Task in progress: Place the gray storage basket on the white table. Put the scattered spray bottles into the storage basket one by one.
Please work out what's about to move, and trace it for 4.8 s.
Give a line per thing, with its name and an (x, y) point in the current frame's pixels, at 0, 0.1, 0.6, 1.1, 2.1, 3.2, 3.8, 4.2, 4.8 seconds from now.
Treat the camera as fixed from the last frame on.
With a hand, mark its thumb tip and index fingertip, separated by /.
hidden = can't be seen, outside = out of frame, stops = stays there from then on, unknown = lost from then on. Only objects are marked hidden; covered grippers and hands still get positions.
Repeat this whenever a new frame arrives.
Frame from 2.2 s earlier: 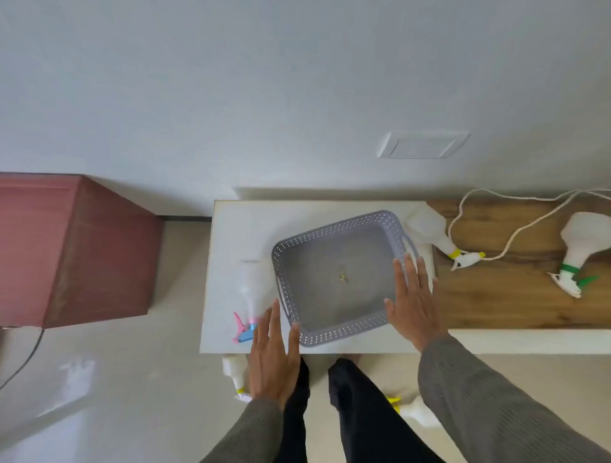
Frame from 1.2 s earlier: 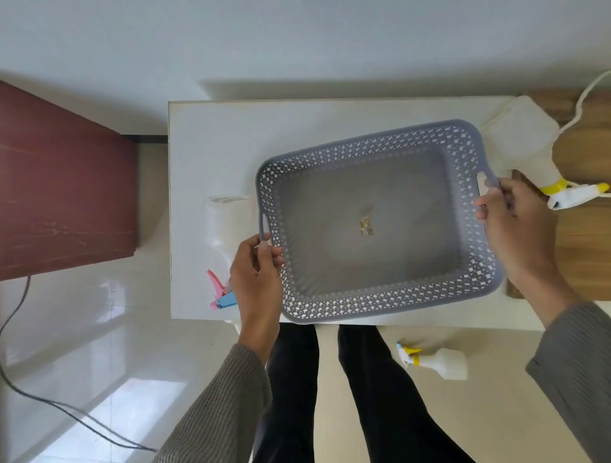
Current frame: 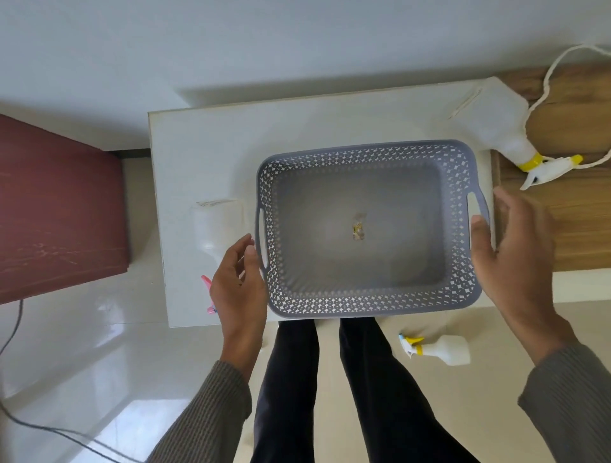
spray bottle with blue head and pink collar: (220, 239) (220, 239) (220, 239) (220, 239) (300, 198) (292, 183) (320, 179) stops
spray bottle with yellow nozzle and collar: (509, 131) (509, 131) (509, 131) (509, 131) (509, 131) (509, 131) (509, 131) (509, 131) (544, 95)
left hand: (248, 246)/(248, 232) (242, 254)/(241, 237) (182, 300)/(144, 265) (147, 320)/(128, 294) (299, 248)/(258, 192) (298, 219)/(261, 175) (482, 192)/(490, 157) (499, 156)/(540, 110) (544, 133)/(528, 66)
right hand: (475, 219)/(494, 193) (456, 216)/(470, 190) (214, 290)/(173, 237) (224, 243)/(203, 230) (271, 197)/(284, 175) (290, 215)/(314, 170) (479, 206)/(540, 176) (521, 193)/(573, 172) (591, 162)/outside

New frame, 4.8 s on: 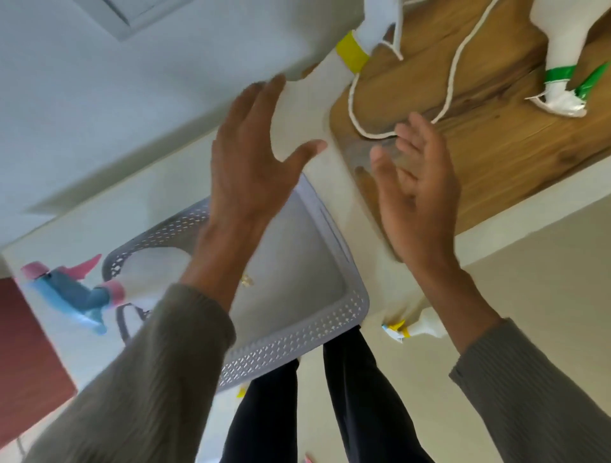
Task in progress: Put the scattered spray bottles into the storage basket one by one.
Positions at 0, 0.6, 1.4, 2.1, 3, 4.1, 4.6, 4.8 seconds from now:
spray bottle with yellow nozzle and collar: (315, 95) (220, 240) (211, 245) (207, 249) stops
spray bottle with green trigger and collar: (565, 43) (565, 43) (565, 43) (565, 43) (565, 43) (483, 92) (286, 233) (275, 230)
left hand: (322, 140)/(275, 79) (239, 280)/(189, 247) (228, 273)/(196, 236) (247, 328)/(212, 292) (551, 30)/outside (495, 164)/(437, 69) (300, 271)/(244, 212) (287, 263)/(252, 216)
right hand: (378, 152)/(414, 121) (193, 261)/(204, 226) (177, 271)/(196, 236) (284, 274)/(321, 234) (544, 91)/outside (557, 109)/(567, 60) (264, 262)/(285, 216) (248, 259)/(271, 215)

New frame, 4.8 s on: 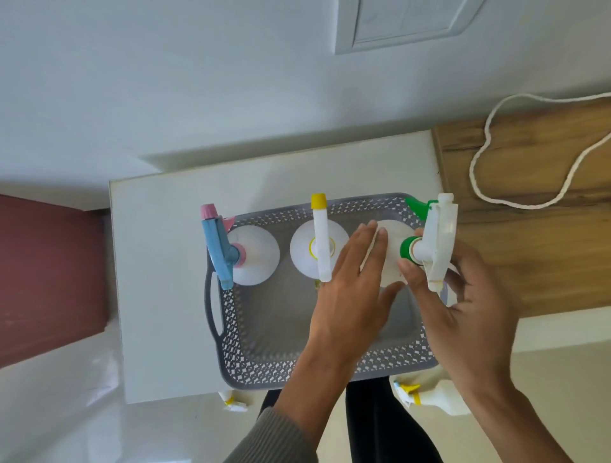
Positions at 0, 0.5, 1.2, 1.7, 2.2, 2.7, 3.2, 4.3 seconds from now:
spray bottle with green trigger and collar: (406, 250) (399, 237) (389, 229) stops
spray bottle with yellow trigger and blue nozzle: (437, 396) (437, 396) (437, 396) (437, 396) (437, 396) (437, 396) (406, 424) (257, 382)
left hand: (397, 284)/(380, 230) (384, 265)/(374, 225) (381, 291)/(378, 240) (419, 457)/(422, 417) outside/(439, 459) (413, 434)/(401, 402) outside/(367, 432) (283, 403)/(230, 358)
right hand: (405, 267)/(421, 236) (387, 254)/(409, 228) (405, 278)/(448, 245) outside/(533, 445) outside/(459, 442) (432, 412)/(427, 390) (398, 430)/(403, 409) (240, 425)/(258, 380)

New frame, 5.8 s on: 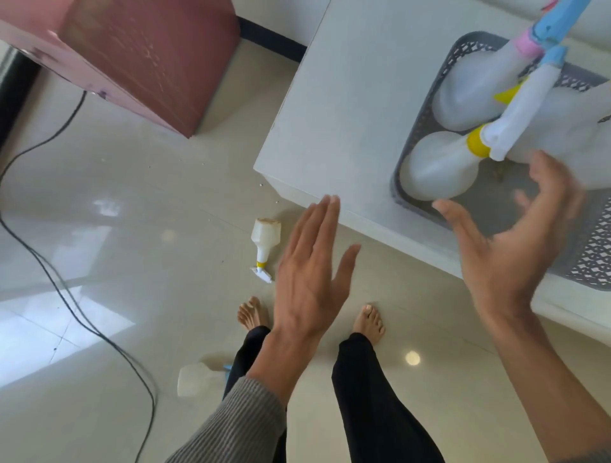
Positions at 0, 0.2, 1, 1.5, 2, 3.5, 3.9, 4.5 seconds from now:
spray bottle with white head and yellow collar: (264, 244) (264, 244) (264, 244) (272, 244) (270, 254) (564, 195) (541, 191) (545, 191)
left hand: (354, 241)/(331, 199) (301, 254)/(276, 219) (218, 264)/(204, 245) (236, 271)/(230, 264) (262, 282)/(252, 258) (540, 227)/(542, 168) (525, 221)/(526, 167) (512, 225)/(507, 169)
right hand: (443, 197)/(523, 162) (385, 232)/(428, 202) (256, 259)/(228, 240) (269, 250)/(265, 246) (252, 242)/(274, 231) (581, 195)/outside (554, 188)/(586, 173) (534, 203)/(582, 181)

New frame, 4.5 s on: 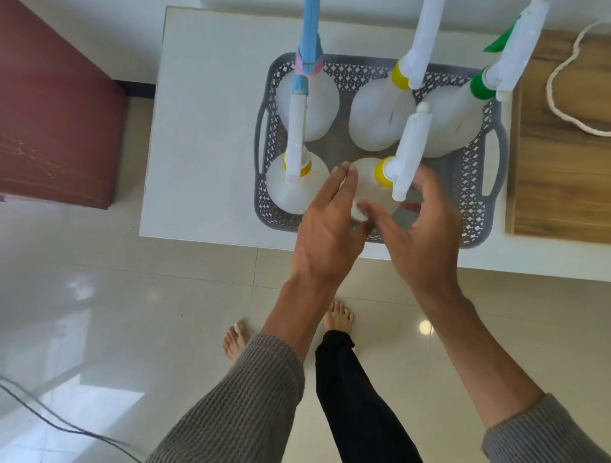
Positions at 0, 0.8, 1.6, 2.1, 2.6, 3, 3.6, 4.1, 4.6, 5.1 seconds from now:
spray bottle with pink head and blue collar: (193, 438) (193, 438) (193, 438) (200, 433) (185, 426) (190, 394) (423, 287) (484, 195) (462, 193) (457, 189)
left hand: (367, 218)/(345, 171) (207, 454)/(180, 424) outside (198, 456)/(178, 436) (190, 454)/(168, 450) (195, 435)/(173, 405) (425, 347)/(373, 263) (474, 240)/(453, 186) (451, 226)/(439, 178) (446, 223)/(441, 170)
right hand: (364, 199)/(400, 165) (201, 444)/(203, 375) outside/(181, 451) (211, 455)/(194, 427) (193, 429)/(204, 386) (168, 409)/(177, 380) (431, 301)/(454, 275) (509, 203)/(534, 183) (476, 194)/(496, 177) (463, 188)/(491, 171)

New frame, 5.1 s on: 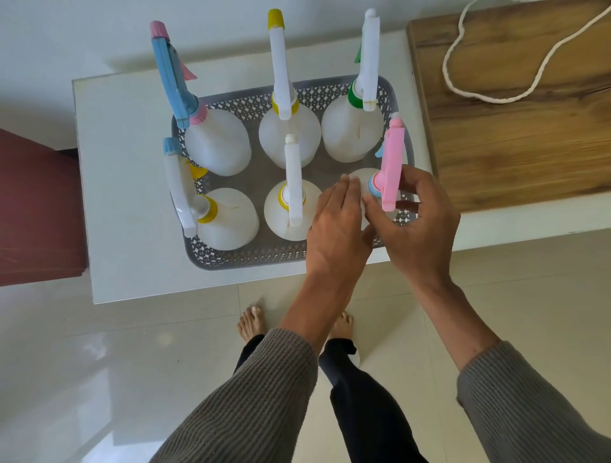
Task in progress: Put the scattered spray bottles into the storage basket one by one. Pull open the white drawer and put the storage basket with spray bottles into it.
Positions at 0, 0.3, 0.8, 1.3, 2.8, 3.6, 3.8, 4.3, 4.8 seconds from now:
white drawer: hidden hidden hidden (243, 299) (270, 321) (282, 365) (284, 372) (285, 386) (263, 406)
left hand: (370, 225)/(352, 176) (368, 244)/(346, 202) (171, 332)/(152, 305) (109, 329)/(81, 293) (257, 383)/(232, 334) outside/(244, 423) outside/(246, 445) outside (208, 402)/(212, 391)
right hand: (366, 192)/(390, 170) (375, 225)/(410, 190) (271, 326)/(283, 287) (240, 334)/(254, 289) (306, 374)/(317, 327) outside/(329, 416) outside/(328, 437) outside/(318, 462) (385, 361)/(384, 366)

